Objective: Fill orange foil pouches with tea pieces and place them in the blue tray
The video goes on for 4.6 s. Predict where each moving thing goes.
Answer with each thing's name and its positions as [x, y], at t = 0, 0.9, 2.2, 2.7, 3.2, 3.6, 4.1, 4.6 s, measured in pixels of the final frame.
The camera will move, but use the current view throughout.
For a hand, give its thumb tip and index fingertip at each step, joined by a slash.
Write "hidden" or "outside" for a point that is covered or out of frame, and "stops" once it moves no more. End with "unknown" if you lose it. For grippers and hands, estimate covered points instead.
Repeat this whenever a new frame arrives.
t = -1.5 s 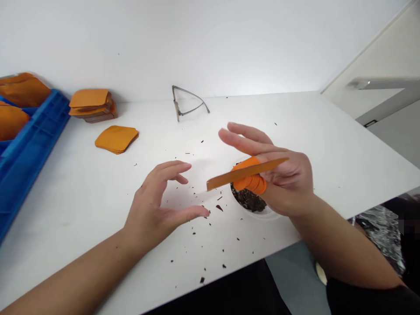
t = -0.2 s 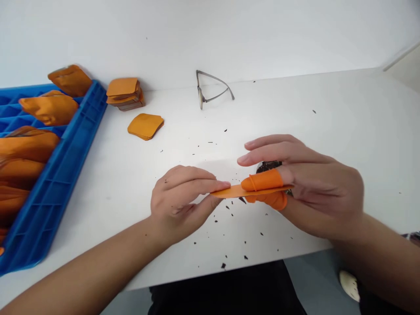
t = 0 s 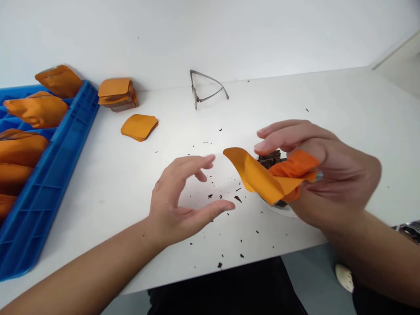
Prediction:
orange foil pouch: [268, 179] [235, 229] [206, 178] [212, 188] [217, 196] [221, 195] [225, 203] [218, 206]
left hand: [237, 208]/[219, 158] outside/[280, 236] [170, 191]/[228, 176] [235, 244]/[229, 172] [249, 223]/[237, 179] [245, 216]/[238, 176] [243, 235]/[248, 176] [226, 241]/[242, 176]
right hand: [261, 174]/[279, 186] [238, 227]/[248, 227] [243, 182]/[212, 186] [233, 188]/[231, 200] [238, 196]/[225, 200] [240, 197]/[230, 201] [238, 191]/[223, 198] [238, 208]/[224, 208]

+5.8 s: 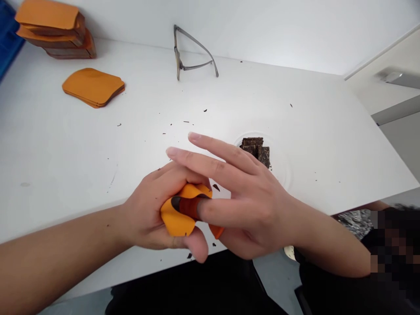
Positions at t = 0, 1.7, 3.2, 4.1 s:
orange foil pouch: [182, 209] [186, 207] [187, 198] [173, 174]
left hand: [217, 266]/[208, 195] [218, 240]/[212, 187] [215, 219]/[207, 178] [194, 188]/[186, 173]
right hand: [218, 208]/[190, 212] [321, 121]/[314, 101] [238, 181]/[197, 186] [220, 189]/[196, 188]

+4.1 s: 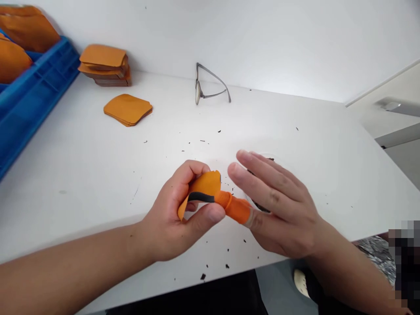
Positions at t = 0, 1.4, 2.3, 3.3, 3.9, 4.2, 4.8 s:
orange foil pouch: [200, 191] [209, 207] [209, 220] [207, 206] [209, 189] [200, 195] [201, 185]
left hand: [225, 206]/[210, 190] [221, 222]/[214, 196] [221, 221]/[238, 208] [215, 218]/[212, 194] [212, 191]/[237, 158] [215, 199]/[224, 185] [217, 198]/[217, 179]
right hand: [241, 207]/[219, 205] [247, 213]/[217, 212] unknown

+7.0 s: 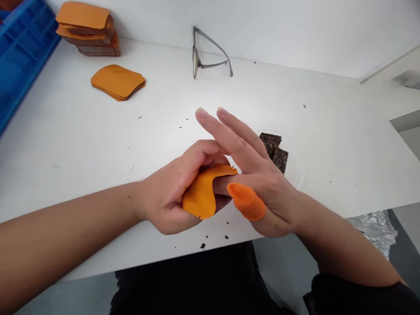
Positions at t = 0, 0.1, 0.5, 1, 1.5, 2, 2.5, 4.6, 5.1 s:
dark pressed tea piece: hidden hidden hidden [277, 160] [277, 160] [276, 162] [274, 169] [260, 213] [220, 193]
left hand: [210, 206]/[247, 163] [211, 205]/[248, 165] [207, 205]/[244, 164] [203, 216]/[241, 168] [207, 220]/[242, 165] [213, 206]/[235, 157] [210, 205]/[233, 154] [204, 210]/[240, 151] [206, 214]/[239, 166]
right hand: [216, 193]/[197, 187] [220, 190]/[198, 188] [270, 180]/[214, 196] [310, 148]/[274, 130] [277, 161]/[272, 151] [279, 168]/[266, 162] [283, 170]/[271, 169] [257, 173]/[253, 185] [235, 174]/[233, 177]

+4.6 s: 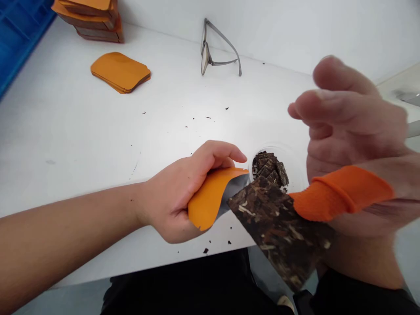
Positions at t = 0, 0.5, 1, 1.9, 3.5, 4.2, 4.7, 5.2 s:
orange foil pouch: [214, 196] [212, 200] [213, 194] [216, 192] [226, 130] outside outside outside
dark pressed tea piece: [279, 229] [243, 209] [240, 197] hidden hidden hidden hidden hidden
left hand: [213, 218]/[260, 162] [215, 222]/[257, 177] [211, 216]/[254, 170] [213, 207]/[250, 165] [221, 145]/[225, 127] [218, 175]/[216, 176] [225, 178]/[217, 175] [229, 179]/[230, 175]
right hand: [271, 184]/[263, 194] [250, 185]/[247, 187] [268, 192]/[256, 204] [249, 201]/[243, 203] [264, 109]/[245, 107] outside outside outside

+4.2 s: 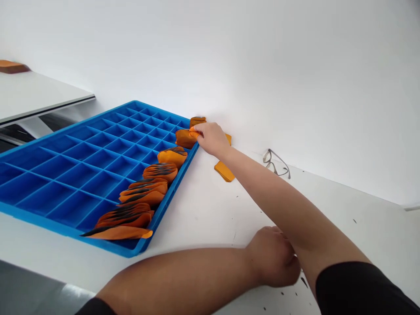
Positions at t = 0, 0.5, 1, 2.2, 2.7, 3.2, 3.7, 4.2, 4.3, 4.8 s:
orange foil pouch: [193, 136] [190, 137] [190, 133] [196, 124] [198, 121] stops
orange foil pouch: [224, 171] [224, 171] [224, 171] [224, 171] [224, 171] [224, 171] [224, 171] [229, 162] [229, 161] [226, 164]
left hand: [296, 262]/[295, 263] [301, 267]/[295, 262] [306, 270]/[305, 266] unknown
right hand: [195, 132]/[189, 134] [192, 139]/[193, 140] [196, 132]/[198, 134] [195, 129]/[197, 123] [201, 121]/[201, 118] [205, 114]/[206, 112] [221, 176]/[227, 154] [228, 170]/[230, 152] [228, 169]/[230, 151] [223, 172]/[227, 155]

